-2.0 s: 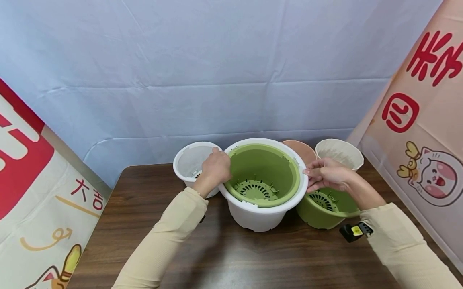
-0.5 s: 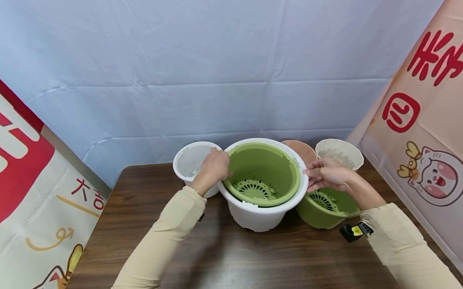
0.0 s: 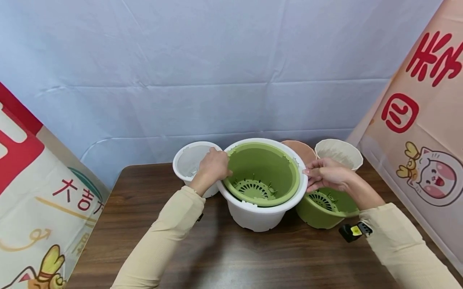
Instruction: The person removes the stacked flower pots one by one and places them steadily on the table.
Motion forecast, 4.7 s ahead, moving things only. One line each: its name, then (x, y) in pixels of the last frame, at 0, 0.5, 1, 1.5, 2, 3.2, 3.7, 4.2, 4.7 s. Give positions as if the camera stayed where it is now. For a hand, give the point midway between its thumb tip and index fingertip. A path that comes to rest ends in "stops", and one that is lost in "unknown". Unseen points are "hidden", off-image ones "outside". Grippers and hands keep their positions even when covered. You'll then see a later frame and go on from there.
left hand: (234, 172) (233, 170) (233, 168) (230, 169) (228, 169) (229, 167) (230, 167) (231, 166) (230, 162)

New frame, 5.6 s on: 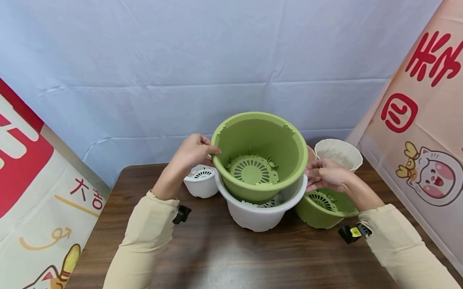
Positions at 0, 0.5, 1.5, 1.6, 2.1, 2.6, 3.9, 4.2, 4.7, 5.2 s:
large green plastic flower pot: (259, 157) (258, 149) (233, 131) (228, 130) (203, 129) (183, 131) (128, 148) (123, 152) (123, 161) (133, 169)
left hand: (225, 152) (219, 145) (192, 134) (188, 134) (165, 137) (147, 141) (97, 162) (92, 166) (96, 173) (109, 179)

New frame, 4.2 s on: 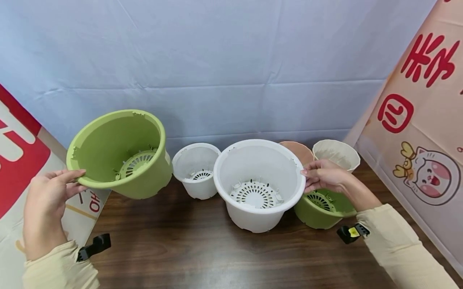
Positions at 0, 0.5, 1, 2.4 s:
large green plastic flower pot: (121, 154) (121, 163) (131, 171) (141, 176)
left hand: (90, 168) (94, 175) (107, 181) (123, 186)

